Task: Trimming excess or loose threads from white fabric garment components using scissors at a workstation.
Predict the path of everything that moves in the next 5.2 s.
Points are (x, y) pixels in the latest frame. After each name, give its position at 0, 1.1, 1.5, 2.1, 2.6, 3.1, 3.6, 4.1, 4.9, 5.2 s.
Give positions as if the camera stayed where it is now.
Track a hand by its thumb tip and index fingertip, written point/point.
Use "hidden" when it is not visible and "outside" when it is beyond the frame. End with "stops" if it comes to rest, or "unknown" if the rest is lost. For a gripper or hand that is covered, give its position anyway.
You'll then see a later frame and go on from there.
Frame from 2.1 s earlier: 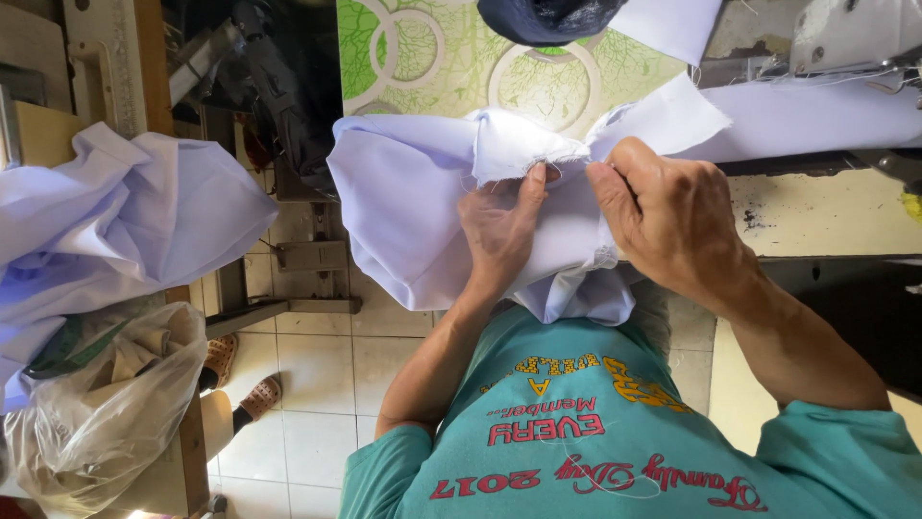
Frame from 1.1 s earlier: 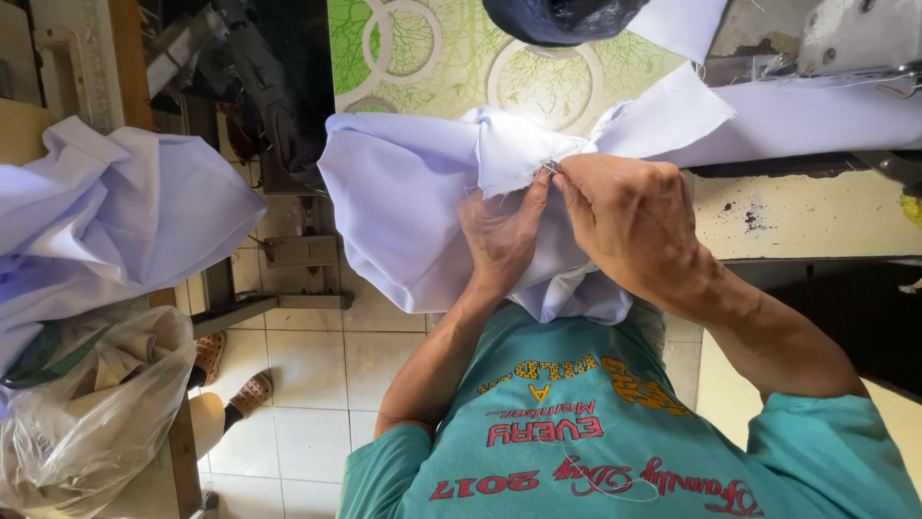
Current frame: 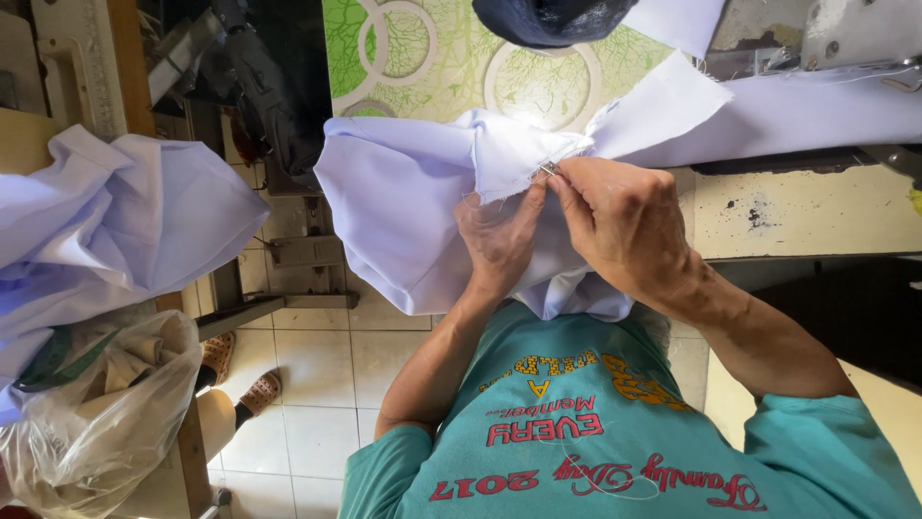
small black-handled scissors: (552, 172) (553, 172) (554, 169) (553, 171) (553, 168) (589, 211) (598, 184) (607, 179) hidden hidden
left hand: (550, 179)/(534, 168) (544, 187)/(541, 171) (551, 180)/(540, 171) (549, 180)/(541, 172) (549, 181)/(538, 173) (550, 174)/(538, 168) (537, 176)/(529, 181) (545, 174)/(531, 190) (513, 171)/(524, 196) (537, 174)/(539, 200)
right hand: (561, 175)/(566, 195) (562, 175)/(567, 187) (558, 174)/(565, 188) (562, 176)/(564, 186) (560, 173)/(565, 187) (565, 159)/(564, 181) (546, 172)/(545, 155) (563, 183)/(564, 199) (586, 169)/(560, 143) (585, 178)/(566, 148)

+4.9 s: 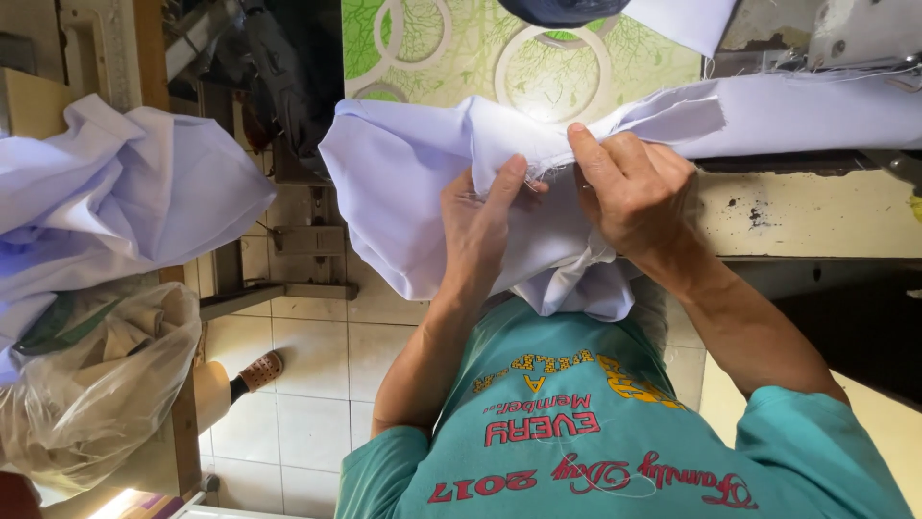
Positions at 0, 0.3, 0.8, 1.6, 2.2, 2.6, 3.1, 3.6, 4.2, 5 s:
white fabric garment with strip: (464, 161) (472, 163) (476, 159) (479, 154) (466, 127) (460, 130) (456, 134) stops
left hand: (521, 153)/(530, 180) (543, 157)/(544, 185) (542, 151)/(543, 171) (561, 135)/(560, 145) (535, 96)/(549, 108) (535, 103)/(544, 110) (540, 108)/(539, 106) (538, 107)/(537, 105) (542, 113)/(532, 98) (541, 128)/(519, 96)
right hand: (592, 156)/(568, 128) (590, 164)/(574, 133) (612, 145)/(612, 127) (606, 135)/(605, 119) (621, 100)/(651, 98) (617, 122)/(594, 123) (559, 117)/(565, 130) (561, 113)/(568, 132) (556, 108)/(566, 146) (559, 116)/(563, 136)

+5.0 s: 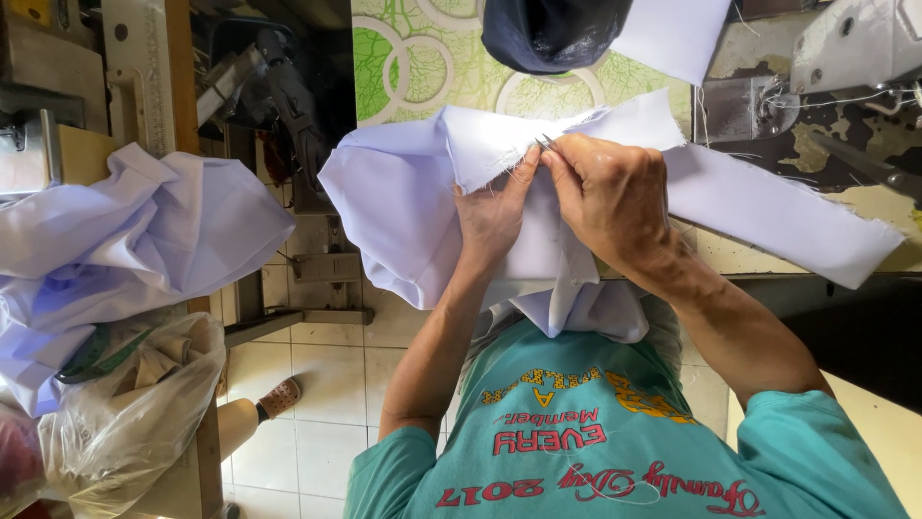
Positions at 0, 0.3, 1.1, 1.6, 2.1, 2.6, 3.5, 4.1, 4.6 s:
left hand: (539, 160)/(518, 133) (541, 159)/(516, 132) (546, 162)/(517, 133) (548, 156)/(522, 136) (553, 157)/(524, 138) (553, 158)/(517, 148) (546, 154)/(520, 152) (558, 155)/(522, 138) (553, 160)/(524, 142)

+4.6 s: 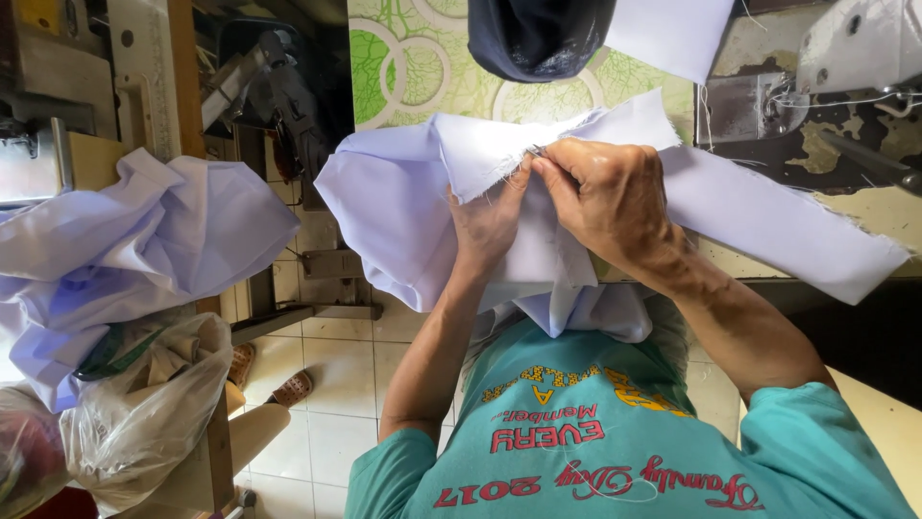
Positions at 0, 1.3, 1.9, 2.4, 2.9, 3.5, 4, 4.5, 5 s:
small black-handled scissors: (542, 153) (544, 155) (538, 155) (539, 155) (538, 160) (542, 159) (545, 157) (543, 155) (568, 148)
left hand: (550, 164)/(520, 148) (545, 163)/(512, 146) (552, 160)/(510, 154) (542, 167)/(505, 159) (531, 173)/(485, 167) (547, 166)/(501, 159) (549, 165)/(506, 156) (550, 163)/(514, 154) (555, 166)/(515, 151)
right hand: (545, 159)/(550, 173) (548, 161)/(554, 179) (542, 161)/(550, 174) (547, 158)/(551, 178) (544, 165)/(553, 183) (544, 164)/(550, 180) (543, 160)/(547, 177) (546, 158)/(554, 181) (566, 153)/(569, 182)

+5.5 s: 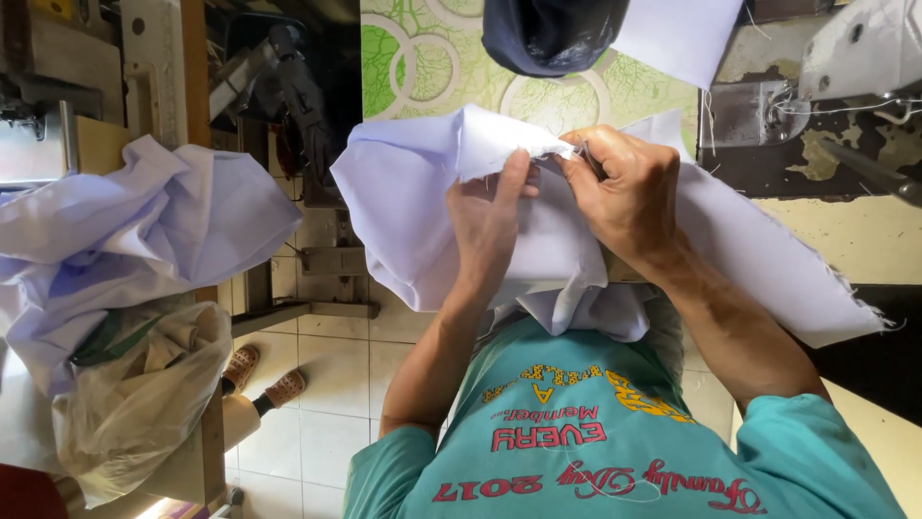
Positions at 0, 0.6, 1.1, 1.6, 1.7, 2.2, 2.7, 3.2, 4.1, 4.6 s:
small black-handled scissors: (588, 156) (564, 158) (545, 159) (542, 155) (545, 153) (545, 155) (568, 150) hidden hidden (616, 225)
left hand: (523, 153)/(524, 160) (525, 160)/(521, 161) (532, 166)/(520, 157) (535, 163)/(518, 151) (534, 162)/(519, 150) (533, 162)/(518, 149) (537, 163)/(526, 157) (538, 165)/(529, 164) (537, 166)/(541, 160) (545, 157)/(540, 167)
right hand: (564, 149)/(564, 150) (610, 149)/(596, 151) (553, 165)/(560, 178) (552, 162)/(560, 177) (552, 161)/(559, 176) (552, 162)/(560, 178) (555, 149)/(579, 172) (554, 153)/(568, 169) (558, 160)/(557, 140) (570, 160)/(567, 170)

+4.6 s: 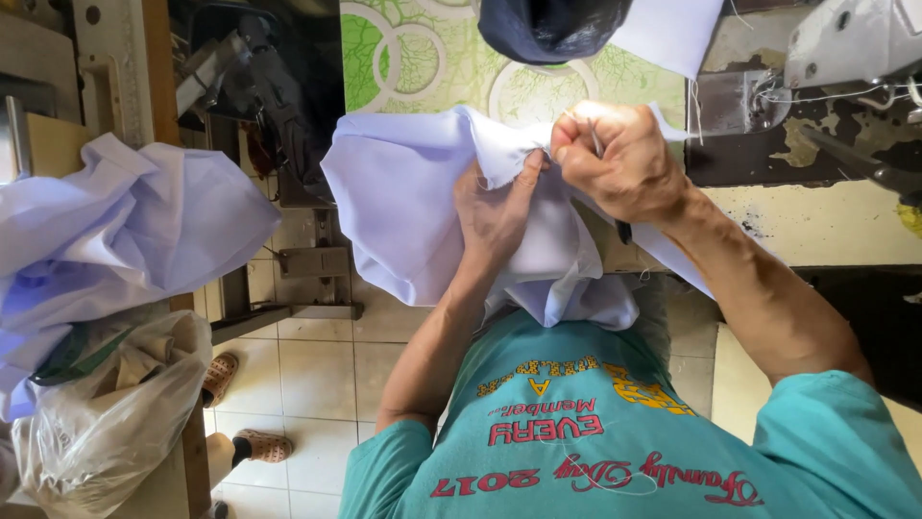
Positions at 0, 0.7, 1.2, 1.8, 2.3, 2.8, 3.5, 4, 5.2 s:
white fabric garment with strip: (464, 170) (466, 173) (470, 169) (478, 170) (472, 177) (471, 244) (465, 251) (472, 252) (493, 223)
small black-handled scissors: (619, 216) (648, 169) (663, 144) (702, 198) (702, 198) (702, 198) (702, 198) (702, 198) hidden
large shears with yellow-wrapped handles: (882, 172) (882, 172) (882, 172) (863, 138) (751, 209) (585, 182) (558, 196) (574, 202) (638, 163)
left hand: (541, 150)/(536, 161) (545, 155)/(534, 170) (533, 159)/(539, 171) (528, 156)/(539, 168) (525, 171)/(526, 172) (493, 198)/(492, 206) (491, 208)/(491, 206) (492, 206)/(493, 194) (516, 119)/(469, 124)
right hand: (566, 153)/(562, 163) (552, 141)/(569, 157) (644, 142)/(663, 136) (849, 144)/(858, 132) (710, 215)/(721, 200) (529, 200)/(550, 189) (513, 190)/(535, 204) (519, 220)/(524, 176) (559, 158)/(580, 164)

